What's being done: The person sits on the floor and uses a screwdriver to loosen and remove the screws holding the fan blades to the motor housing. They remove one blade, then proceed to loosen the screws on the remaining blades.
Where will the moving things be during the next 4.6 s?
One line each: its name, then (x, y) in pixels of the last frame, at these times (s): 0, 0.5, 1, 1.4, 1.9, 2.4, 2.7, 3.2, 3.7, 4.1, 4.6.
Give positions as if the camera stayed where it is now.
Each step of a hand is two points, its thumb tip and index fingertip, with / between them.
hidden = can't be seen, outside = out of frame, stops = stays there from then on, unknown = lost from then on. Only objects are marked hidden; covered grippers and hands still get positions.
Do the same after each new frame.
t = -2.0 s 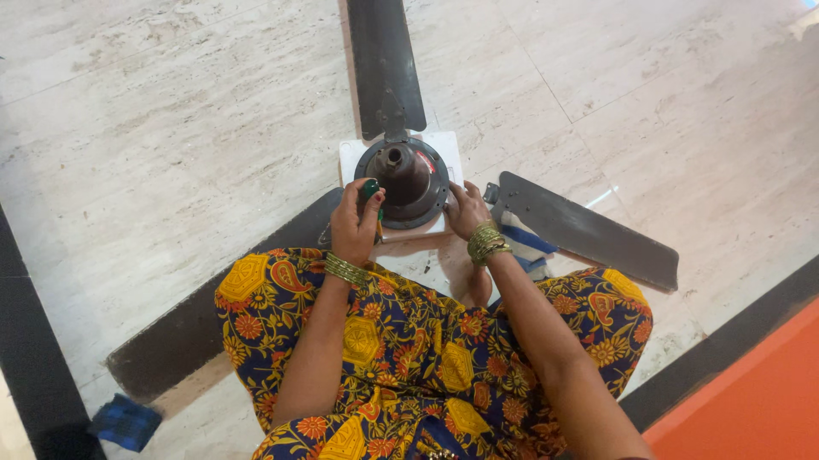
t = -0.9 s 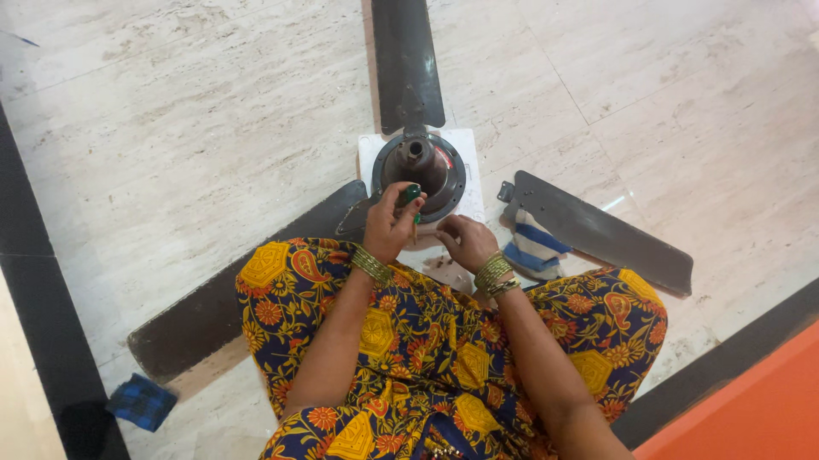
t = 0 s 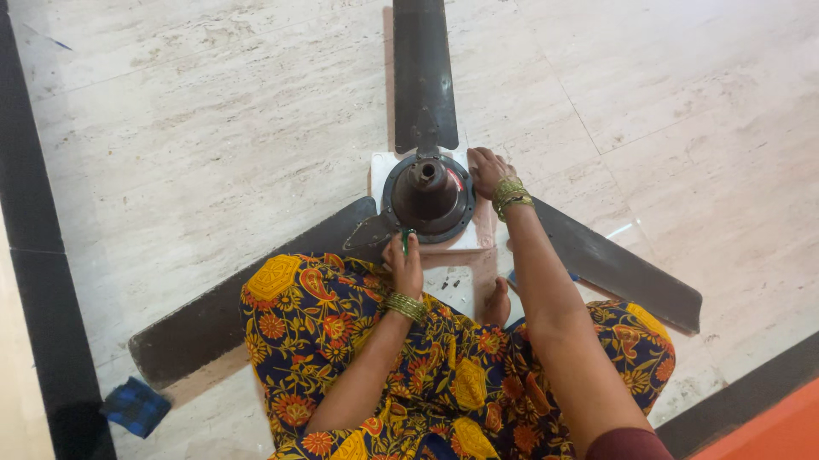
green-handled screwdriver: (406, 239) (388, 201) (393, 198) (461, 224) (506, 209) (498, 263) (535, 193) (555, 186) (525, 187) (531, 204) (496, 237)
dark ceiling fan with two attached blades: (427, 195) (435, 198) (429, 204) (436, 208) (428, 204) (426, 210) (424, 212) (427, 214) (423, 215) stops
white square foam block: (431, 201) (436, 210) (431, 216) (437, 218) (429, 214) (427, 221) (420, 228) stops
left hand: (411, 238)/(409, 234) (395, 199)/(390, 195) (403, 194)/(389, 185) (456, 227)/(440, 196) (404, 222)/(377, 208) (399, 217)/(375, 199) (403, 216)/(378, 194) (435, 225)/(393, 177) (432, 248)/(391, 187) (419, 241)/(394, 194) (446, 258)/(444, 249)
right hand: (474, 171)/(470, 150) (489, 207)/(499, 193) (482, 236)/(490, 230) (459, 247)/(460, 228) (512, 201)/(515, 202) (503, 258)/(506, 254) (533, 207)/(533, 193) (537, 184)/(541, 173) (514, 193)/(531, 180) (518, 209)/(526, 201) (485, 241)/(486, 231)

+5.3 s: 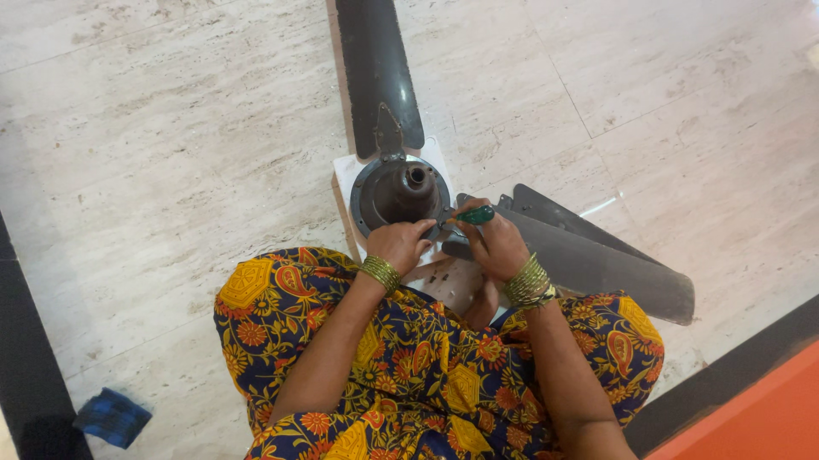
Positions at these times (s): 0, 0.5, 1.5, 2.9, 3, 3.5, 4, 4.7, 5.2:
green-handled screwdriver: (470, 217) (468, 225) (462, 211) (455, 212) (457, 212) (461, 209) (456, 212) stops
left hand: (432, 243)/(435, 223) (466, 232)/(480, 210) (455, 216)/(473, 185) (465, 223)/(463, 198) (463, 225)/(466, 194) (463, 223)/(471, 195) stops
right hand: (460, 223)/(462, 211) (460, 235)/(464, 221) (453, 218)/(455, 198) (454, 228)/(460, 188) stops

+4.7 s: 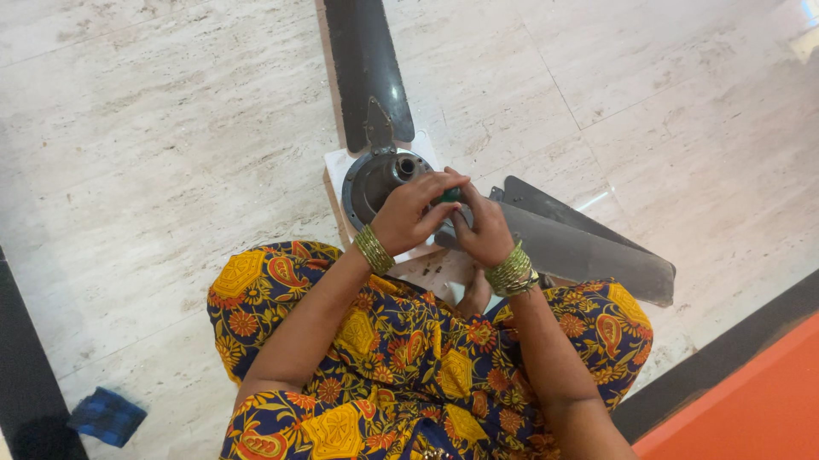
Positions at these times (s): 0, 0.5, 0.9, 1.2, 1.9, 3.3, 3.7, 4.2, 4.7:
green-handled screwdriver: (449, 195) (444, 198) (441, 196) (443, 195) (443, 198) (401, 169) (428, 184) (466, 176) (464, 177)
left hand: (455, 208)/(462, 177) (460, 209)/(463, 183) (459, 207)/(460, 184) (460, 208)/(461, 181) (460, 210)/(460, 185) (425, 173)/(420, 155) (451, 190)/(445, 172) (437, 171)/(436, 136) (426, 163)/(428, 140)
right hand: (453, 209)/(450, 170) (447, 221)/(450, 168) (449, 217)/(451, 168) (450, 217)/(450, 170) (450, 217)/(445, 177) (424, 282)/(424, 277) (447, 223)/(450, 211) (460, 189)/(456, 181) (458, 189)/(452, 180)

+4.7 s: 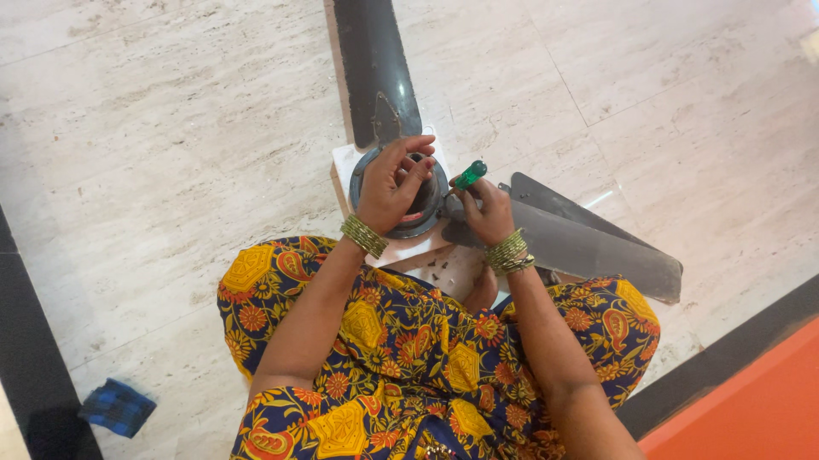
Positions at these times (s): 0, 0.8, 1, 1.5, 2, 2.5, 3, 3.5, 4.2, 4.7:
left hand: (429, 163)/(431, 141) (430, 164)/(432, 141) (430, 164)/(432, 141) (458, 194)/(477, 162) (473, 181)/(479, 159) (476, 186)/(494, 164) (480, 176)/(471, 158) (476, 176)/(484, 156) (477, 175)/(467, 157) (470, 175)/(479, 151)

